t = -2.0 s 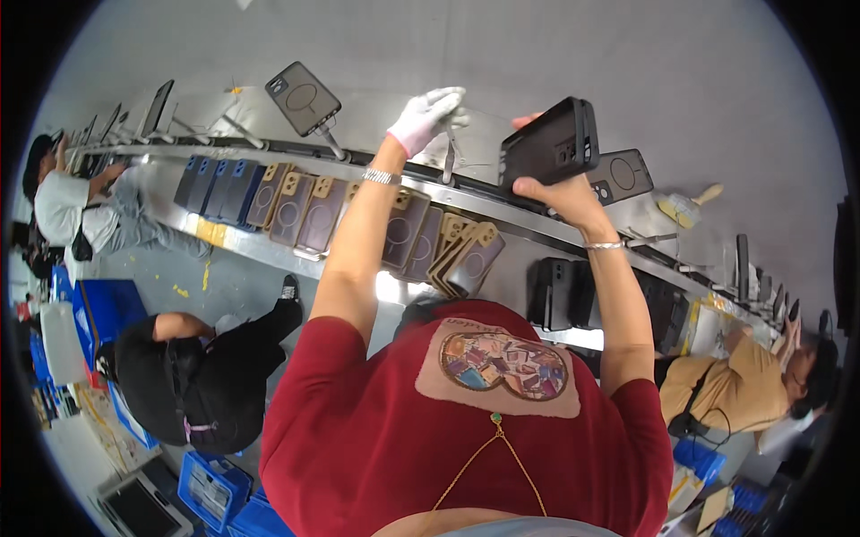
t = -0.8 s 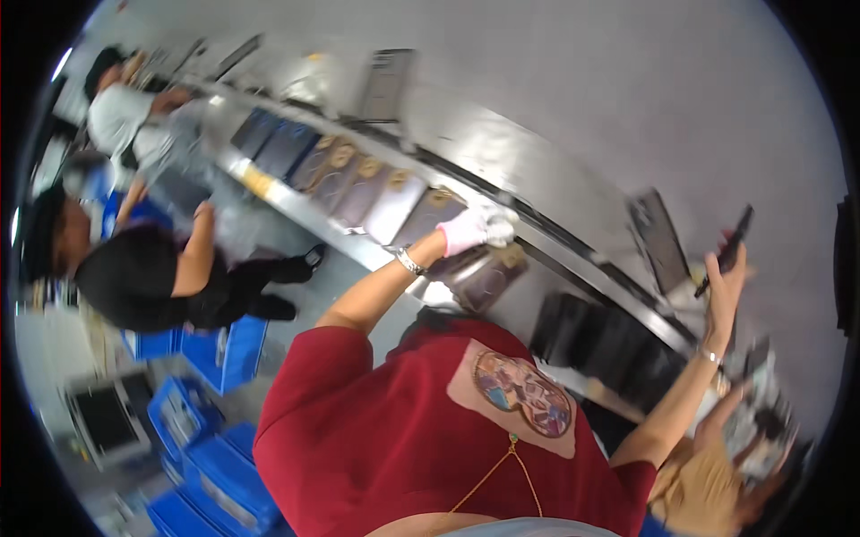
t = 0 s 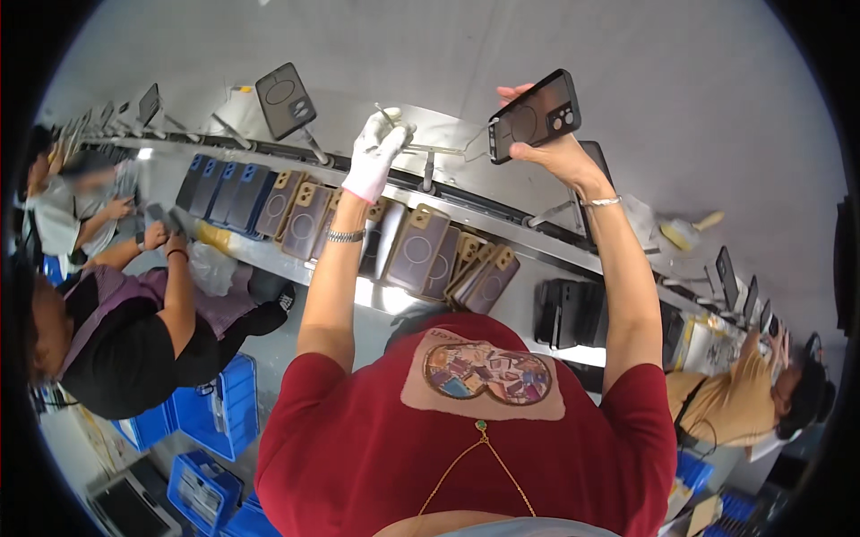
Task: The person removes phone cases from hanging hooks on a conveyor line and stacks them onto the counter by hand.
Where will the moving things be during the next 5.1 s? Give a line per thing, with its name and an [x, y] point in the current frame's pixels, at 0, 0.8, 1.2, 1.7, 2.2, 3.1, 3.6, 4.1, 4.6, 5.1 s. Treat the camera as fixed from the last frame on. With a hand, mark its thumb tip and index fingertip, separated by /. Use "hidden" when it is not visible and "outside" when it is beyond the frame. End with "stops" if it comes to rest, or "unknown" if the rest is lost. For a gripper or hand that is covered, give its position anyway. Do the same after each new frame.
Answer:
stack of black phone cases: [533, 117] [613, 205] [593, 192] [593, 192] [593, 192] hidden hidden hidden hidden hidden
stack of black phone cases: [555, 313] [555, 313] [555, 300] [554, 301] [600, 293] [616, 218] [702, 247] [562, 146] [595, 168] [595, 201]
left hand: [401, 129]/[398, 113] [590, 230]/[581, 194] [490, 251]/[490, 238] [427, 226]/[421, 210] [480, 188]/[439, 158] [599, 235]/[602, 217] [534, 275]/[537, 264] [356, 132]/[300, 133] [452, 153]/[453, 143] [589, 227]/[585, 201]
right hand: [508, 152]/[513, 91] [618, 241]/[646, 198] [538, 306]/[574, 290] [544, 314]/[578, 295] [577, 326]/[590, 265] [618, 247]/[630, 199] [681, 265]/[702, 230] [537, 194]/[553, 102] [580, 203]/[594, 134] [593, 238]/[602, 183]

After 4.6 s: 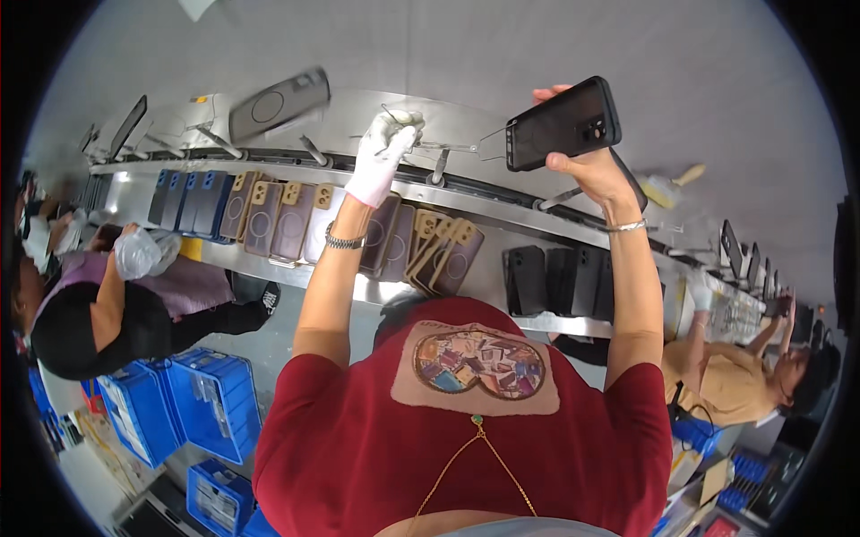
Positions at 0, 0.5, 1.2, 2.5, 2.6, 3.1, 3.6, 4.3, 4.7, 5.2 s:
stack of black phone cases: [562, 125] [572, 164] [690, 161] [548, 154] [566, 166] [666, 203] hidden hidden hidden hidden
stack of black phone cases: [524, 279] [524, 279] [524, 279] [524, 279] [524, 279] [542, 262] [540, 273] [595, 136] [617, 161] [651, 177]
left hand: [410, 128]/[410, 118] [567, 191]/[559, 164] [508, 234]/[509, 220] [536, 170]/[537, 145] [555, 184]/[555, 160] [482, 216]/[477, 204] [376, 191]/[349, 172] [434, 122]/[430, 106] [538, 166]/[529, 153] [554, 234]/[555, 207]
right hand: [544, 161]/[554, 88] [571, 201]/[574, 142] [679, 177]/[700, 160] [548, 196]/[555, 127] [565, 202]/[569, 142] [524, 270]/[550, 247] [527, 283]/[557, 253] [552, 158]/[567, 93] [585, 198]/[610, 138] [635, 203]/[656, 166]

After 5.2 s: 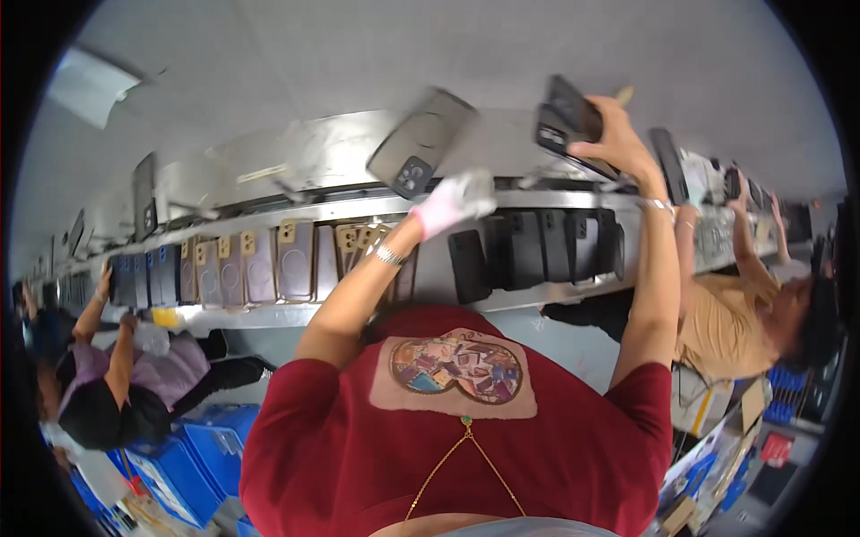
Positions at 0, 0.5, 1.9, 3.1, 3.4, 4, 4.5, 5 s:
stack of black phone cases: [574, 110] [420, 44] [538, 132] hidden hidden hidden hidden hidden
stack of black phone cases: [469, 266] [469, 266] [469, 266] [479, 268] [502, 105] [484, 131] [613, 139] [555, 136]
left hand: [491, 210]/[486, 179] [221, 186]/[161, 218] [525, 153]/[512, 123] [253, 158]/[221, 164] [301, 129]/[298, 115] [478, 157]/[472, 139] [349, 213]/[322, 198] [424, 145]/[418, 133]
right hand: [571, 149]/[588, 98] [492, 89]/[480, 17] [532, 172]/[533, 108] [481, 302]/[466, 257] [475, 148]/[486, 68] [504, 159]/[487, 99] [599, 178]/[594, 107] [528, 185]/[549, 104]

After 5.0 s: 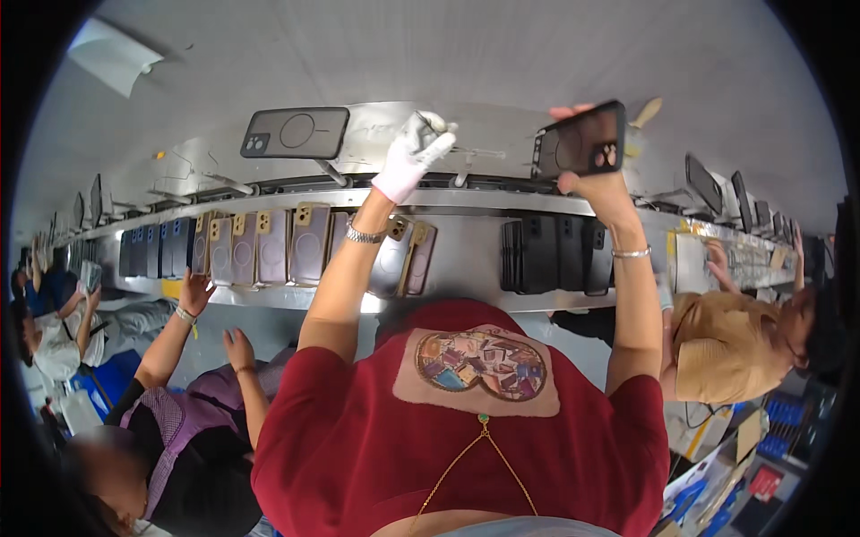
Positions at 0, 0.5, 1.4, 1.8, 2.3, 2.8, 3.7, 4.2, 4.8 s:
stack of black phone cases: [517, 255] [517, 255] [567, 252] [628, 152] [557, 120] [675, 115] [556, 81] [575, 126] [652, 133]
left hand: [450, 140]/[444, 128] [558, 176]/[548, 140] [421, 162]/[342, 126] [447, 111]/[453, 102] [535, 148]/[527, 133] [539, 219]/[543, 200] [389, 141]/[363, 124] [499, 143]/[489, 134] [513, 217]/[515, 202]
right hand: [550, 186]/[575, 109] [570, 179]/[579, 123] [544, 275]/[569, 227] [574, 178]/[611, 122] [568, 164]/[574, 93] [656, 149]/[686, 108] [520, 116]/[530, 52] [557, 173]/[574, 103] [643, 155]/[667, 126]

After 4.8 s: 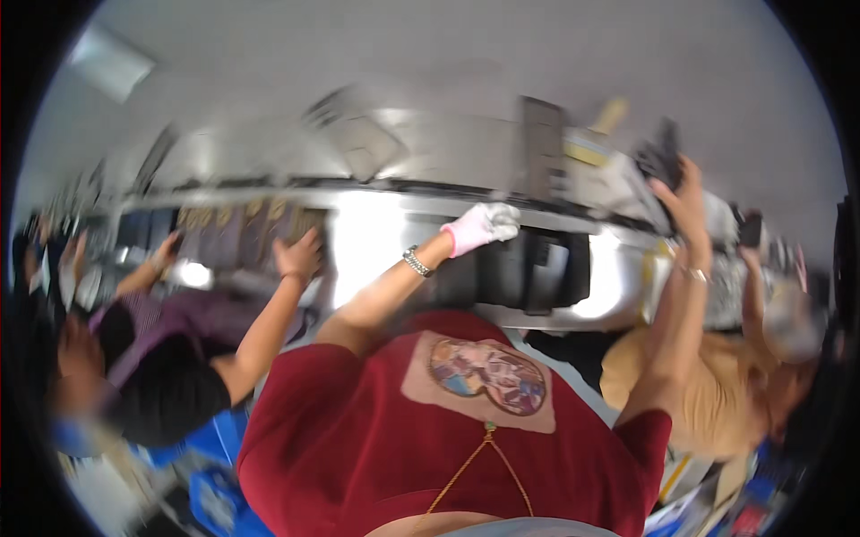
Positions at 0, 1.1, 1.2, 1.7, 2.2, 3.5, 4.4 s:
stack of black phone cases: [665, 158] [406, 36] [402, 28] [480, 72] [579, 135] hidden hidden
stack of black phone cases: [460, 279] [460, 279] [460, 279] [460, 279] [460, 279] [529, 173] [561, 142]
left hand: [516, 232]/[520, 218] [250, 138]/[242, 134] [260, 130]/[261, 120] [428, 131]/[415, 126] [519, 183]/[508, 157] [351, 137]/[326, 124] [528, 160]/[524, 144]
right hand: [653, 181]/[678, 154] [378, 88]/[385, 12] [374, 77]/[378, 11] [469, 140]/[477, 55] [570, 178]/[596, 120] [498, 235]/[501, 141] [569, 182]/[584, 116]

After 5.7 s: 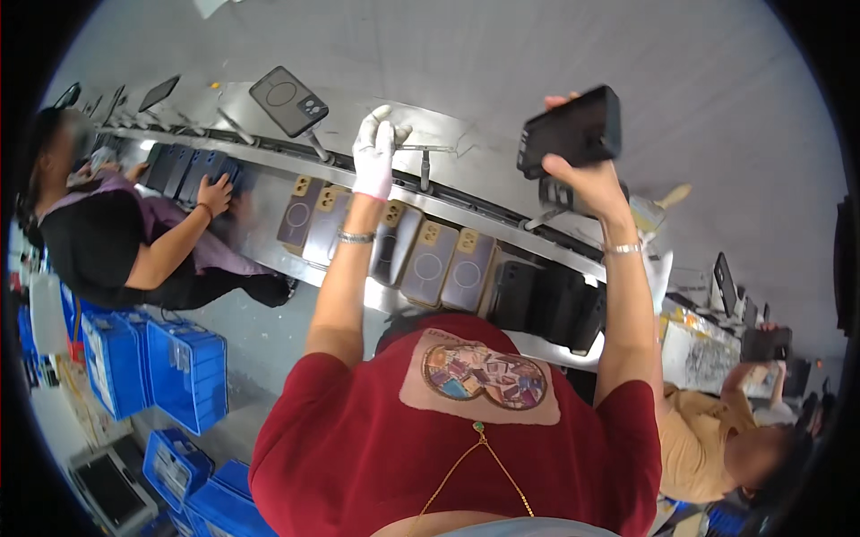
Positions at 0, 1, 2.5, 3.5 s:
stack of black phone cases: [571, 132] [645, 221] [570, 181] hidden
left hand: [390, 125]/[391, 114] [614, 252]/[607, 218] [543, 202]/[534, 188] [469, 252]/[468, 236]
right hand: [542, 162]/[565, 98] [642, 253]/[659, 208] [557, 222]/[579, 154] [514, 307]/[547, 282]

